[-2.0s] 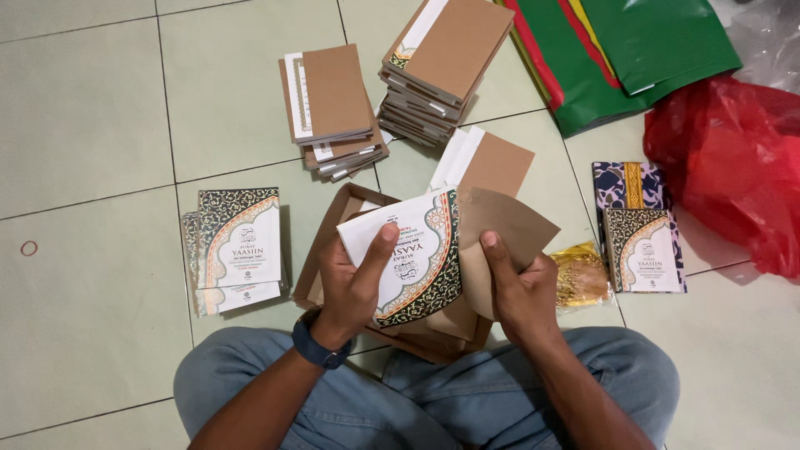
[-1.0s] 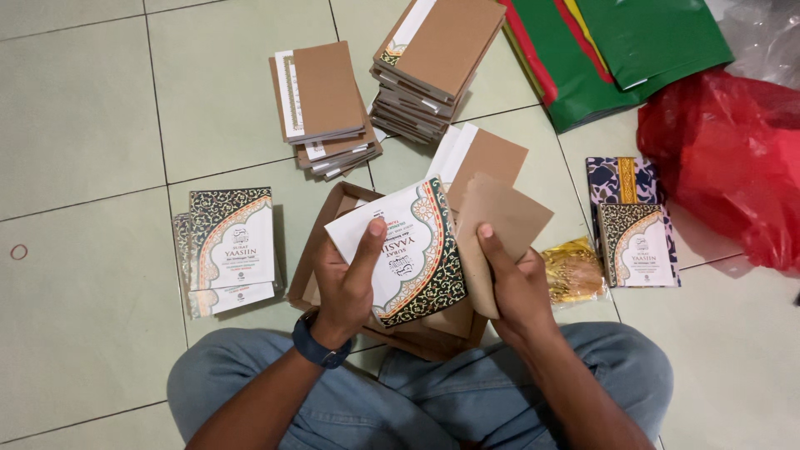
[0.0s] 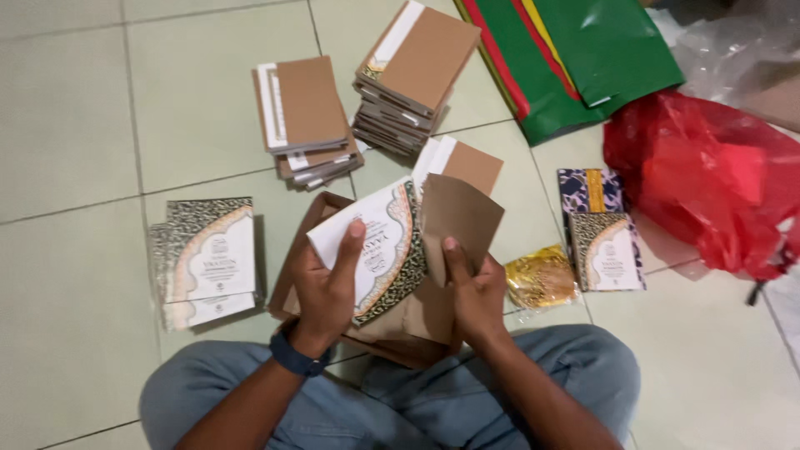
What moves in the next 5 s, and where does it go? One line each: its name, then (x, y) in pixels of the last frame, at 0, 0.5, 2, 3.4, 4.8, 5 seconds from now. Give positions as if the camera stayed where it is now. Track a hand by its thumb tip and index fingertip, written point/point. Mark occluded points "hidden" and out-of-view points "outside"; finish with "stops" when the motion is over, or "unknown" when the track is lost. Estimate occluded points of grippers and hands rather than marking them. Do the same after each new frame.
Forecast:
white Yaasiin booklet with ornate cover: (372, 250) (374, 254) (413, 221) (203, 222) (203, 264) (203, 264)
white Yaasiin booklet with ornate cover: (459, 170) (459, 170) (459, 170) (459, 170) (398, 263) (402, 261)
torn brown paper sheet: (458, 231) (460, 234) (386, 320) (386, 320) hidden hidden
left hand: (360, 229)/(373, 237) (363, 234)/(373, 244) (384, 241)/(375, 227) (180, 262)/(178, 236) (351, 240)/(391, 242) (383, 256)/(397, 298)
right hand: (454, 248)/(450, 257) (454, 244)/(450, 264) (452, 246)/(460, 221) (436, 259)/(445, 242) (401, 286)/(414, 243) (389, 294)/(420, 239)

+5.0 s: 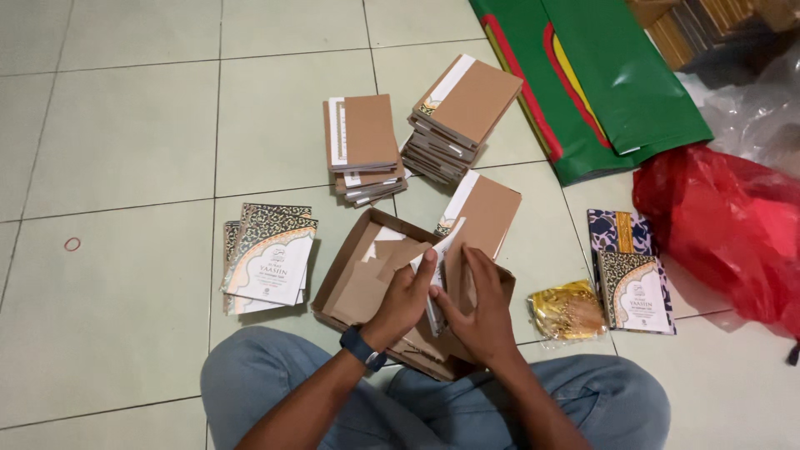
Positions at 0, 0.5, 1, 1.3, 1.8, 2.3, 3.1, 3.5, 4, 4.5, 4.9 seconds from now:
white Yaasiin booklet with ornate cover: (444, 273) (440, 288) (437, 285) (438, 280) (438, 282) (436, 284) (439, 280) (434, 278) (421, 272) (378, 254) (398, 258)
torn brown paper sheet: (465, 275) (493, 282) (506, 285) (503, 279) (505, 280) (505, 281) (508, 277) (508, 274) (507, 276) (477, 297) (498, 288)
left hand: (431, 263)/(437, 305) (436, 263)/(447, 291) (451, 273)/(450, 286) (444, 273)/(449, 268) (438, 280)/(444, 272) (441, 280)/(445, 276) (445, 278)/(455, 265) (442, 278)/(450, 266) (418, 269)/(430, 257) (356, 232)/(368, 229) (374, 238)/(374, 251)
right hand: (433, 297)/(464, 252) (488, 265)/(482, 272) (496, 262)/(497, 275) (500, 258)/(495, 268) (502, 253)/(499, 271) (504, 253)/(502, 264) (506, 255)/(499, 262) (511, 256)/(504, 261) (519, 258)/(512, 263) (481, 266)/(492, 261) (452, 274)/(459, 261)

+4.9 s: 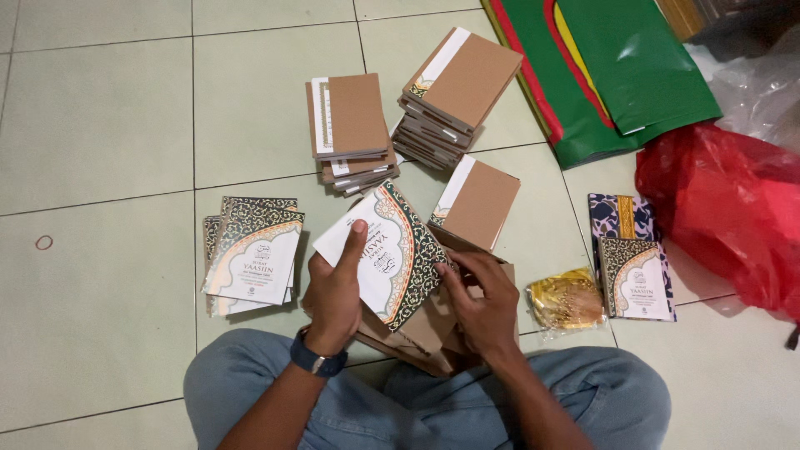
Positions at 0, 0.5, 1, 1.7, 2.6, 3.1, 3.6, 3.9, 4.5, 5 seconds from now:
white Yaasiin booklet with ornate cover: (385, 255) (389, 260) (390, 259) (409, 261) (417, 283) (415, 283) (424, 311) (449, 266) (434, 269) (425, 270)
torn brown paper sheet: hidden hidden hidden hidden hidden hidden hidden (464, 263) (488, 269) (488, 279)
left hand: (356, 239)/(357, 250) (370, 231)/(374, 241) (376, 230)/(380, 243) (378, 230)/(398, 229) (415, 250)/(422, 272) (421, 247)/(419, 273) (451, 285)/(445, 302) (391, 237)/(438, 247) (420, 263)/(427, 240) (403, 258)/(407, 241)
right hand: (442, 272)/(450, 258) (458, 266)/(454, 264) (462, 259)/(455, 265) (465, 284)/(456, 287) (448, 303)/(441, 313) (434, 289)/(445, 306) (448, 303)/(445, 275) (489, 257)/(490, 239) (472, 266)/(485, 267) (481, 259)/(485, 266)

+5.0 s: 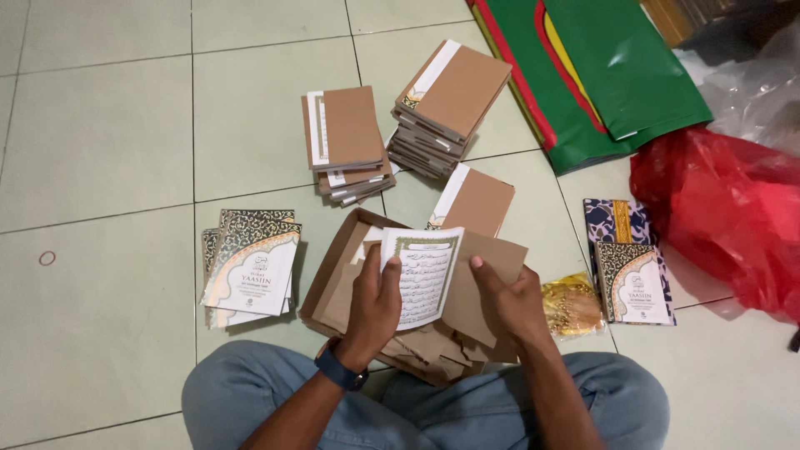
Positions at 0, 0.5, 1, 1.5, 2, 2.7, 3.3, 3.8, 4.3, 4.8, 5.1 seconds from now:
white Yaasiin booklet with ornate cover: (420, 276) (420, 273) (396, 260) (372, 244) (448, 282) (420, 325) (251, 259) (237, 260) stops
white Yaasiin booklet with ornate cover: (472, 204) (472, 204) (472, 204) (472, 204) (472, 204) (472, 204) (472, 204) (478, 207) (444, 214) (431, 267) (430, 285)
torn brown paper sheet: (485, 285) (487, 282) (492, 273) (458, 299) hidden hidden (401, 320) (401, 320) (401, 320) hidden hidden
torn brown paper sheet: hidden hidden hidden hidden hidden hidden hidden hidden hidden (450, 263) (481, 300)
left hand: (398, 265)/(403, 247) (414, 257)/(410, 253) (383, 243)/(380, 239) (344, 225)/(333, 212) (414, 320)/(459, 318) (410, 306)/(419, 285) (211, 260)/(194, 244) (302, 239)/(282, 217) (362, 234)/(361, 227) (413, 260)/(442, 278) (420, 258)/(436, 298)
right hand: (477, 265)/(481, 272) (481, 261)/(485, 262) (497, 256)/(495, 257) (443, 283)/(450, 280) (492, 265)/(466, 272) (437, 299)/(434, 285) (467, 241)/(509, 236) (499, 242)/(512, 241) (477, 250)/(485, 243) (421, 269)/(466, 226) (463, 268)/(487, 271)

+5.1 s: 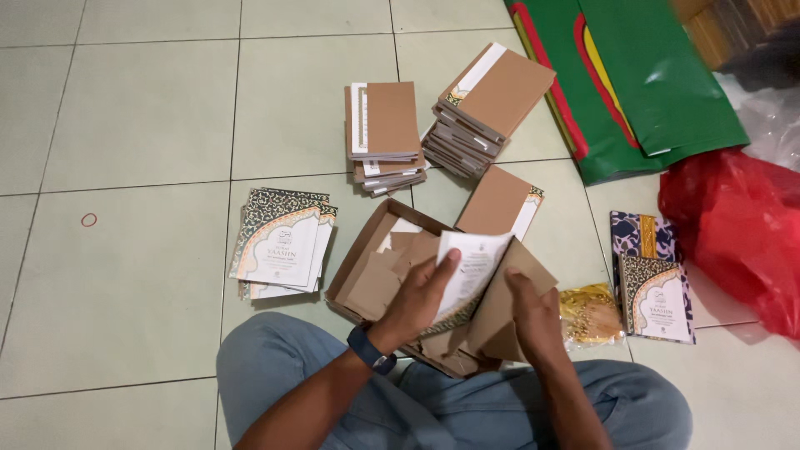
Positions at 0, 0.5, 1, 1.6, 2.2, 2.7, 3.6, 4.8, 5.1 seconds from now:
white Yaasiin booklet with ornate cover: (466, 278) (457, 273) (463, 275) (462, 275) (458, 270) (448, 252) (438, 274) (457, 286) (446, 276)
left hand: (467, 247)/(478, 287) (465, 250)/(459, 275) (470, 252)/(466, 279) (470, 255)/(466, 280) (457, 247)/(459, 270) (428, 239)/(440, 249) (417, 258)/(422, 269) (459, 262)/(472, 253) (433, 246)/(442, 247)
right hand: (499, 264)/(519, 271) (521, 272)/(518, 276) (525, 270)/(518, 272) (525, 273)/(517, 277) (528, 270)/(519, 273) (530, 270)/(519, 269) (484, 303)/(457, 270) (491, 273)/(493, 268) (507, 271)/(505, 278)

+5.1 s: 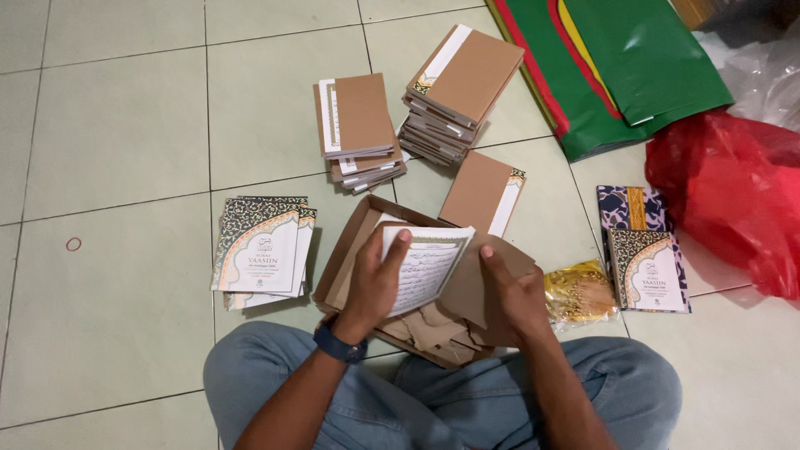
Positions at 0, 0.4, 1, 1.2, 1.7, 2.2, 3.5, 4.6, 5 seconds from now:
white Yaasiin booklet with ornate cover: (424, 267) (416, 267) (406, 254) (403, 254) (376, 242) (394, 260) (262, 247) (252, 256) (252, 256)
booklet with brown paper cover: (482, 196) (482, 196) (482, 196) (482, 196) (482, 196) (482, 196) (482, 196) (504, 190) (423, 251)
torn brown paper sheet: (488, 285) (491, 285) (481, 251) (481, 251) (498, 242) hidden (413, 283) (413, 283) hidden
left hand: (405, 239)/(419, 238) (383, 232)/(395, 239) (376, 228)/(389, 227) (368, 225)/(382, 225) (320, 211)/(340, 204) (353, 222)/(369, 224) (312, 241)/(274, 212) (411, 251)/(407, 222) (411, 247)/(430, 279)
right hand: (485, 256)/(485, 264) (493, 251)/(490, 253) (461, 264)/(461, 281) (471, 255)/(467, 265) (487, 253)/(487, 263) (467, 261)/(443, 262) (477, 257)/(493, 236) (532, 214)/(529, 209) (424, 308)/(449, 261)

